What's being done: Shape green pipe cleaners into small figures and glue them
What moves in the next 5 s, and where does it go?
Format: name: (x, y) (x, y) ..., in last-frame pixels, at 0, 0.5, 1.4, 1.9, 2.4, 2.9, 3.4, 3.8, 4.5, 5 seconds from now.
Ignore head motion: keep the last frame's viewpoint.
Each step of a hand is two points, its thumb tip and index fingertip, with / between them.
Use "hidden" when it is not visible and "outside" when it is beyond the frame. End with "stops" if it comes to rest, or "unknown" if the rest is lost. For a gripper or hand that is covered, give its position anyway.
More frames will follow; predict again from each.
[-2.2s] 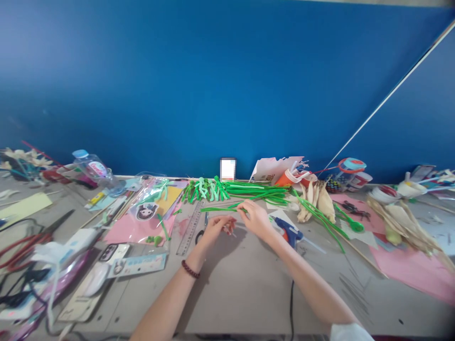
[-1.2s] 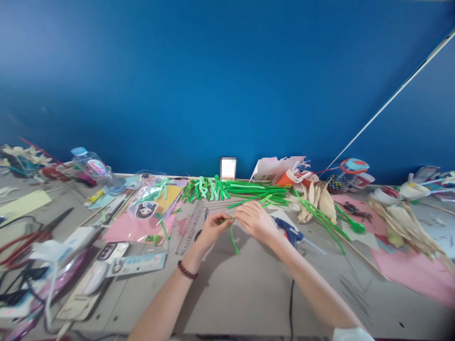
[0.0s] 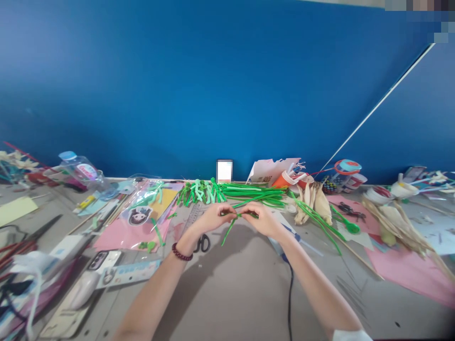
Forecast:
left hand: (238, 216)/(238, 219) (240, 220)/(241, 224) (238, 207)/(238, 213) (240, 211)/(239, 215) (240, 207)/(239, 211) (241, 215)/(236, 221) (241, 221)/(237, 227) (240, 225)/(237, 230) (235, 216)/(236, 222) (239, 213)/(240, 218)
right hand: (244, 214)/(240, 215) (244, 214)/(240, 219) (243, 211)/(236, 210) (242, 211)/(236, 207) (244, 208)/(238, 206) (248, 211)/(234, 207) (244, 218)/(231, 217) (245, 222)/(237, 220) (240, 216)/(241, 223) (243, 213)/(242, 217)

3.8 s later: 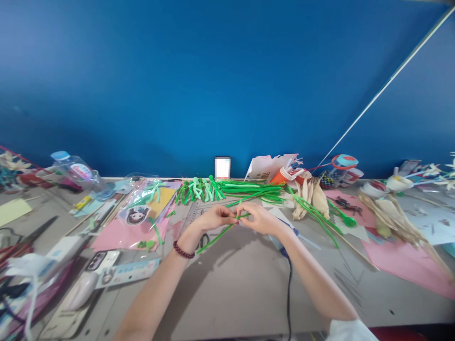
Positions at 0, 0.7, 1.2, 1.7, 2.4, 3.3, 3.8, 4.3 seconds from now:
green pipe cleaner strands: (237, 218) (235, 213) (237, 211) (238, 212) (237, 206) (239, 207) (242, 204) (240, 203)
left hand: (239, 222)/(236, 227) (234, 213)/(235, 219) (237, 209)/(239, 215) (239, 213)/(238, 218) (238, 206)/(236, 211) (237, 209)/(238, 209) (237, 209)/(240, 209) (236, 206)/(240, 206)
right hand: (243, 218)/(236, 217) (238, 213)/(239, 220) (241, 210)/(240, 213) (242, 210)/(240, 213) (250, 202)/(246, 200) (238, 211)/(240, 212) (241, 206)/(243, 207) (242, 202)/(242, 204)

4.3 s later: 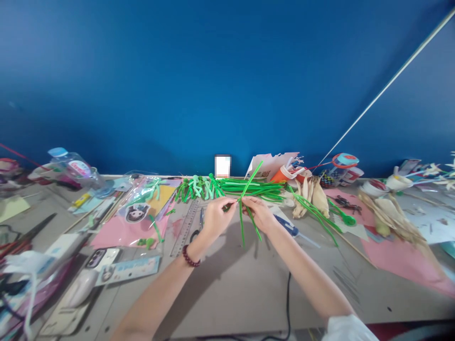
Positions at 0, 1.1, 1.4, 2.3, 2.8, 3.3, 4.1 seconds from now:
left hand: (236, 204)/(239, 205) (237, 202)/(237, 209) (237, 204)/(234, 213) (237, 207)/(236, 208) stops
right hand: (242, 200)/(242, 202) (244, 206)/(233, 199) (243, 205)/(237, 206) (245, 202)/(246, 202) (243, 206)/(235, 205) stops

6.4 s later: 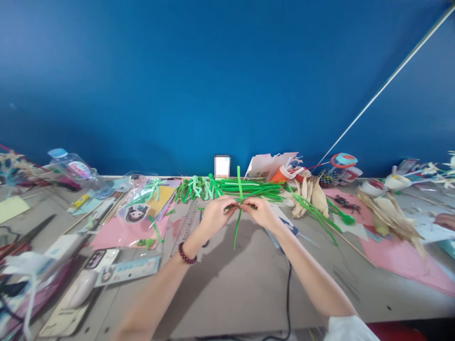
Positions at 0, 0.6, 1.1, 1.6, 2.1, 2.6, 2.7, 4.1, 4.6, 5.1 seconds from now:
left hand: (236, 207)/(238, 208) (231, 202)/(232, 199) (239, 207)/(239, 209) (233, 205)/(238, 200) (237, 204)/(236, 203) (239, 204)/(234, 209) stops
right hand: (240, 206)/(242, 212) (242, 205)/(242, 209) (240, 206)/(240, 206) (244, 202)/(242, 202) (243, 203)/(240, 202) (237, 209)/(236, 208) (238, 209)/(236, 208) (239, 210)/(234, 193) (241, 205)/(235, 201) (242, 206)/(236, 202)

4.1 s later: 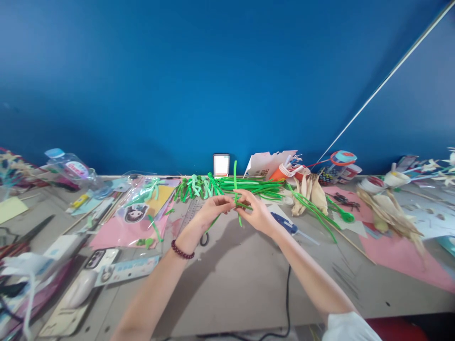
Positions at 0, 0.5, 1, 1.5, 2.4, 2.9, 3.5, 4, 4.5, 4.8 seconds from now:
left hand: (235, 205)/(233, 206) (236, 203)/(236, 206) (239, 205)/(235, 206) (240, 207)/(238, 207) (239, 208)/(239, 208) (240, 211)/(238, 207) (237, 211)/(238, 202) (242, 209)/(236, 213) (240, 208)/(233, 215) (241, 208)/(235, 217)
right hand: (238, 208)/(233, 192) (239, 204)/(234, 200) (241, 205)/(235, 201) (240, 203)/(241, 199) (241, 204)/(241, 203) (238, 207)/(238, 204) (239, 207)/(238, 207) (238, 205)/(239, 207) (240, 201)/(245, 208) (240, 200)/(244, 207)

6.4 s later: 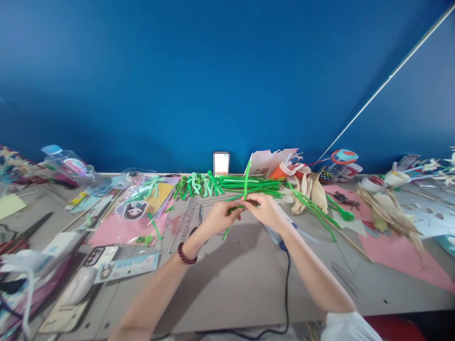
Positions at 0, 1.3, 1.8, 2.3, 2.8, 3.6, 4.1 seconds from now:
green pipe cleaner strands: (244, 204) (246, 210) (240, 202) (239, 204) (240, 199) (238, 203) (232, 204)
left hand: (242, 209)/(241, 219) (243, 211)/(239, 222) (240, 203)/(235, 213) (236, 201)/(234, 204) (238, 205)/(240, 201) (230, 201)/(234, 199) (226, 197)/(229, 195)
right hand: (242, 202)/(243, 209) (246, 201)/(258, 215) (242, 202)/(244, 207) (242, 205)/(241, 208) (242, 201)/(242, 205) (240, 207)/(238, 206) (232, 210)/(235, 215)

